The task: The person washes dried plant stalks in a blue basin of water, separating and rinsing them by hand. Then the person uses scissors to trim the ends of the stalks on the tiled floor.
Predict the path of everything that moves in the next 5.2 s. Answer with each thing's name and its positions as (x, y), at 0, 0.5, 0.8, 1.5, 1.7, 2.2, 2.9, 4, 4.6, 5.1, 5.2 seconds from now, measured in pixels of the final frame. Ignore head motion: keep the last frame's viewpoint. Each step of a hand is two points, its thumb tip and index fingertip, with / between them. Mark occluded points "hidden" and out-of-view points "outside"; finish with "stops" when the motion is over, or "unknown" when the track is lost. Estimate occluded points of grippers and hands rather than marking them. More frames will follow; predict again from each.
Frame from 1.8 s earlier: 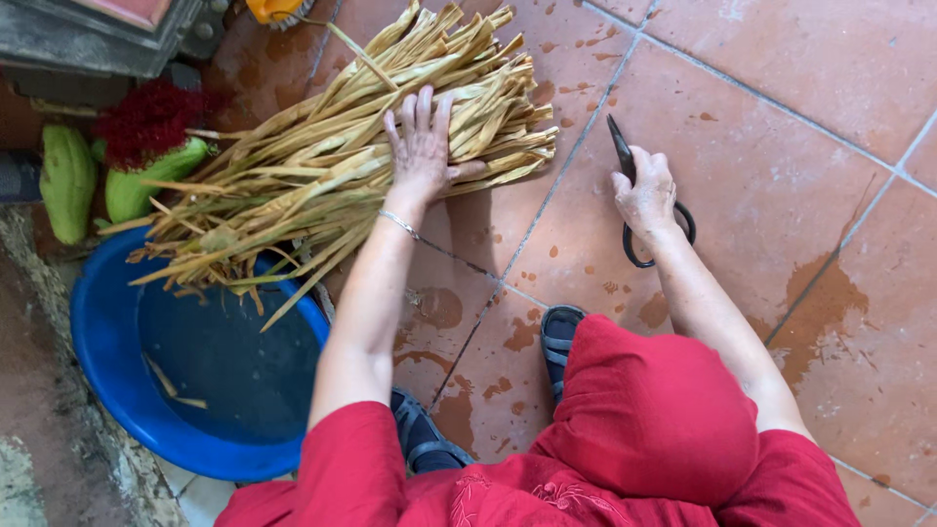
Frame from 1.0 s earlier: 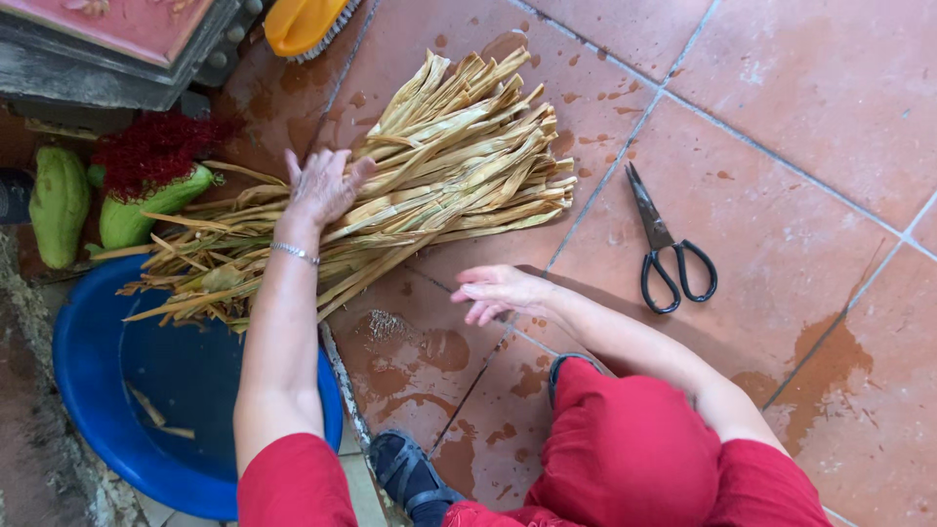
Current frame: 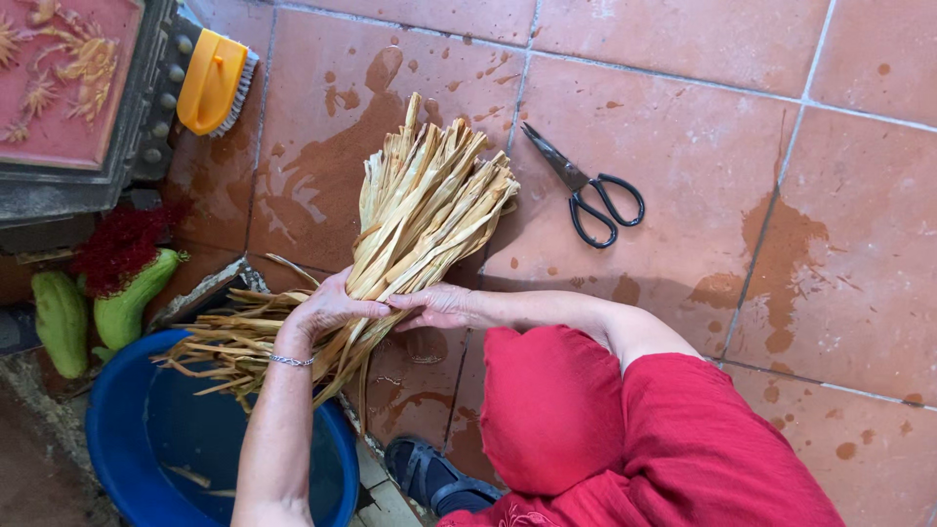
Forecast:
bundle of dried plant stalks: (388, 263) (459, 56) outside outside stops
black scissors: (581, 186) (581, 186) (581, 186) (573, 180) (572, 185) (574, 183) (684, 115) (533, 157) (538, 160) (487, 155) (475, 149)
curled greenish leaf scrap: hidden hidden hidden hidden hidden hidden hidden (487, 101) (419, 184) (406, 177) (406, 177)
left hand: (385, 314)/(385, 272) (467, 108)/(452, 10) unknown
right hand: (390, 299)/(374, 294) (491, 101)/(466, 65) outside (584, 201)/(591, 180) (585, 205)/(593, 181) (571, 201)/(583, 174) (672, 147)/(682, 119) (543, 149)/(522, 174) (536, 156)/(525, 176) (488, 151)/(479, 158) (477, 147)/(467, 155)

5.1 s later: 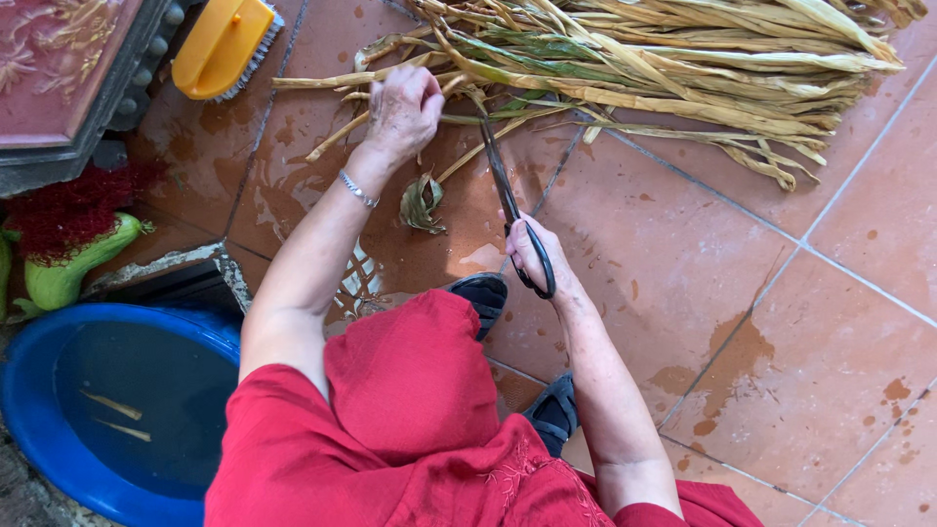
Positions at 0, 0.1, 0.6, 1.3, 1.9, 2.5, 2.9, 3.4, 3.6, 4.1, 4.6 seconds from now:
black scissors: (512, 217) (504, 209) (492, 219) (475, 223) (461, 228) (439, 213) (419, 210) (435, 197) (445, 206) (418, 232) (429, 222)
left hand: (443, 92)/(437, 89) (452, 116)/(446, 116) (423, 174)/(419, 166) (406, 131)/(403, 127) (349, 160)/(362, 158) (353, 103)/(350, 108) (361, 133)/(356, 135) (368, 160)/(361, 165) (379, 202)/(360, 197) (368, 184)/(368, 184) (331, 187)/(324, 169)
right hand: (518, 221)/(502, 213) (508, 214)/(492, 208) (490, 230)/(484, 232) (474, 240)/(467, 227) (456, 240)/(461, 254) (448, 219)/(427, 224) (436, 193)/(396, 220) (439, 196)/(418, 215) (450, 214)/(435, 223) (422, 247)/(418, 241) (430, 235)/(436, 241)

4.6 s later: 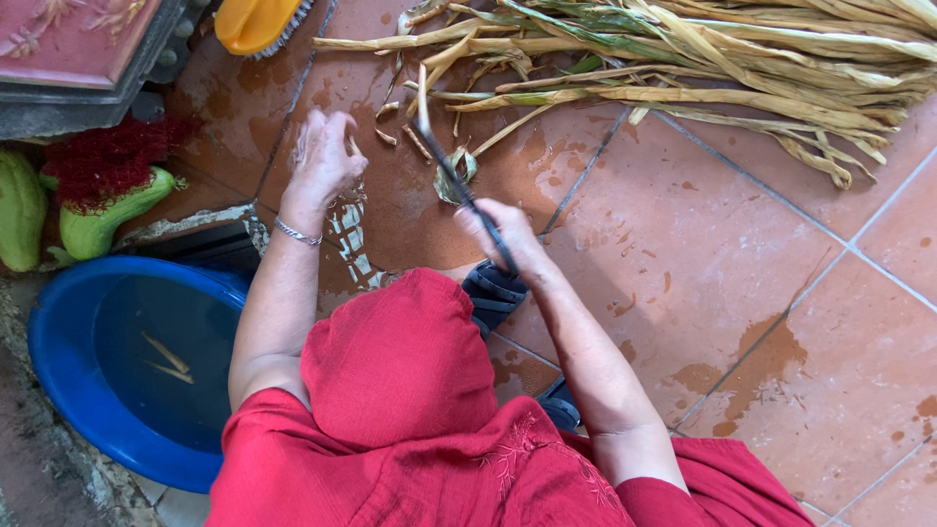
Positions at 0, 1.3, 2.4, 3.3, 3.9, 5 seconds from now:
black scissors: (464, 198) (568, 205) (569, 232) (577, 211) (574, 201) (562, 205)
left hand: (366, 155)/(360, 136) (522, 145)/(519, 141) (467, 128)/(455, 128) (561, 143)/(561, 142) (447, 172)/(453, 165) (529, 135)/(522, 130)
right hand: (465, 211)/(469, 218) (586, 198)/(543, 210) (594, 223)/(543, 234) (597, 206)/(549, 215) (592, 189)/(550, 208) (552, 222)/(564, 202)

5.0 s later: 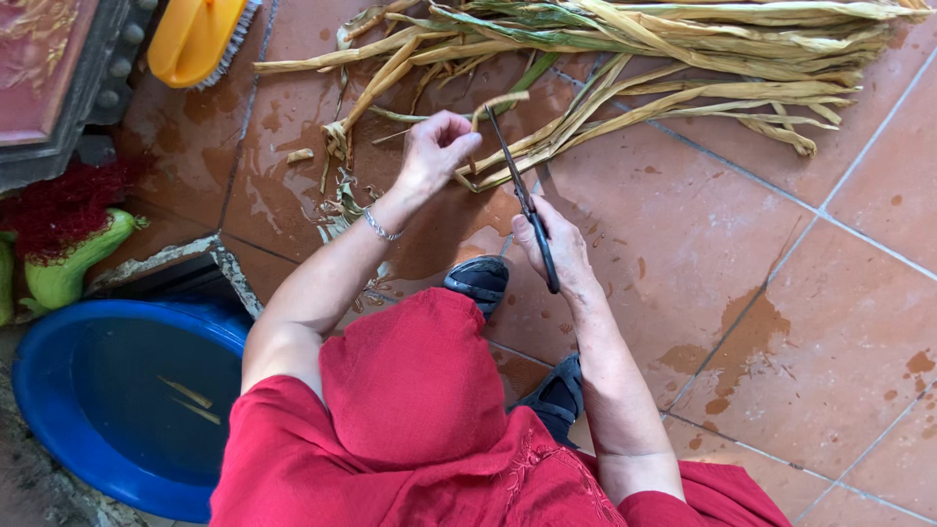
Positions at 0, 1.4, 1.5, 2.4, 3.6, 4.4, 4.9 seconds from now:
black scissors: (524, 201) (551, 221) (544, 213) (492, 190) (511, 195) (478, 183) (513, 191)
left hand: (483, 134)/(476, 129) (375, 123)/(378, 113) (408, 100)/(403, 93) (430, 106)/(423, 101) (444, 98)/(434, 87) (418, 138)/(418, 140) (424, 161)/(414, 153)
right hand: (516, 220)/(527, 197) (541, 227)/(557, 253) (537, 219)/(546, 245) (495, 197)/(483, 204) (517, 192)/(495, 210) (483, 188)/(468, 201) (512, 194)/(496, 207)

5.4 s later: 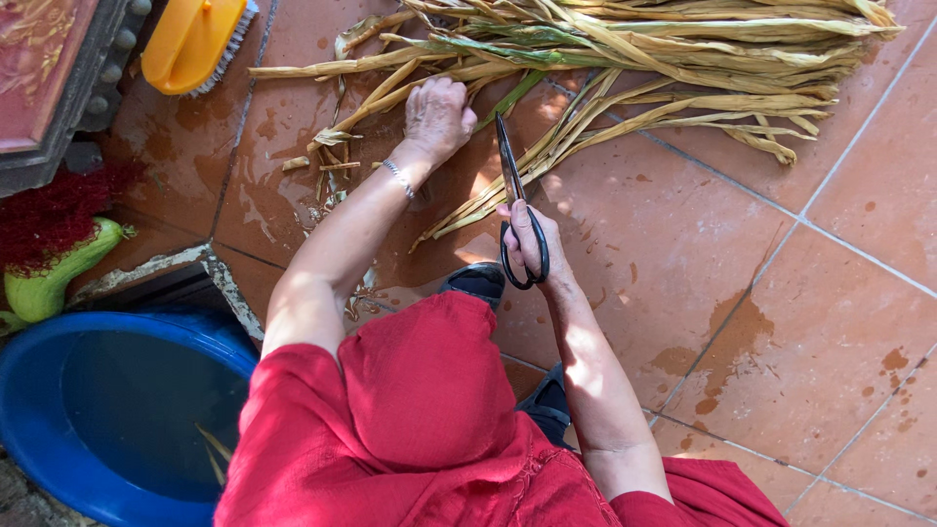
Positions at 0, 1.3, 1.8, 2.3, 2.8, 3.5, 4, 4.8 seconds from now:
black scissors: (515, 199) (510, 195) (536, 176) (558, 202) (578, 207) (531, 196) (564, 214) (563, 212)
left hand: (474, 104)/(467, 99) (466, 139)/(473, 135) (445, 123)/(435, 117) (431, 90)/(433, 67) (492, 56)/(498, 39) (482, 110)/(485, 105) (517, 115)/(510, 107) (489, 165)/(482, 162)
right hand: (521, 202)/(499, 211) (511, 201)/(495, 219) (530, 189)/(516, 190) (560, 198)/(536, 223) (585, 212)/(558, 218) (538, 199)/(511, 215) (573, 218)/(546, 224) (566, 217)/(540, 227)

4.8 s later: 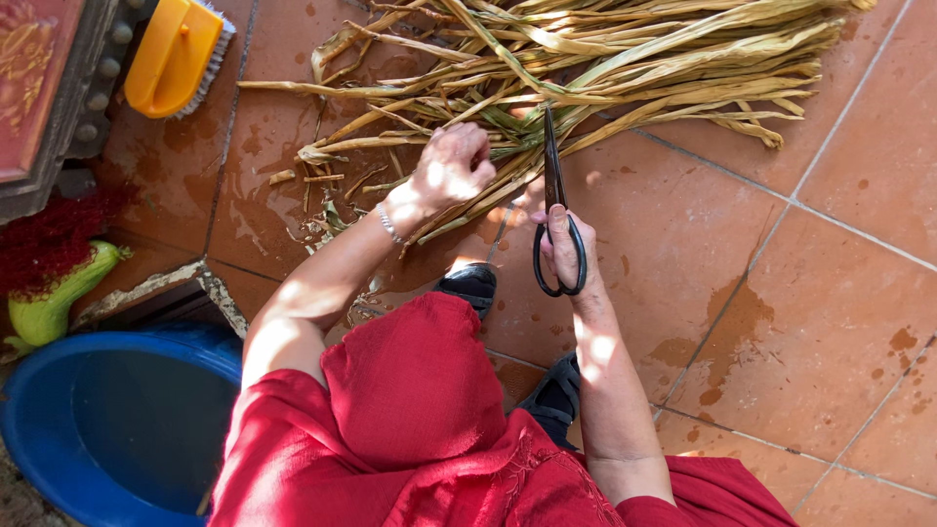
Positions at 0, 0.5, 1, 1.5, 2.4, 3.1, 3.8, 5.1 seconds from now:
black scissors: (556, 202) (553, 164) (485, 182) (480, 182) (456, 176) (537, 134) (561, 219) (557, 216)
left hand: (481, 160)/(474, 157) (361, 152)/(349, 144) (426, 91)/(420, 96) (428, 102)/(424, 105) (389, 98)/(385, 101) (290, 133)/(273, 98) (447, 102)/(437, 81) (449, 46)/(449, 49)
right hand: (559, 206)/(535, 219) (553, 168)/(533, 181) (492, 180)/(473, 197) (480, 188)/(467, 203) (463, 180)/(445, 190) (512, 145)/(525, 150) (549, 243)/(567, 216) (540, 225)/(547, 214)

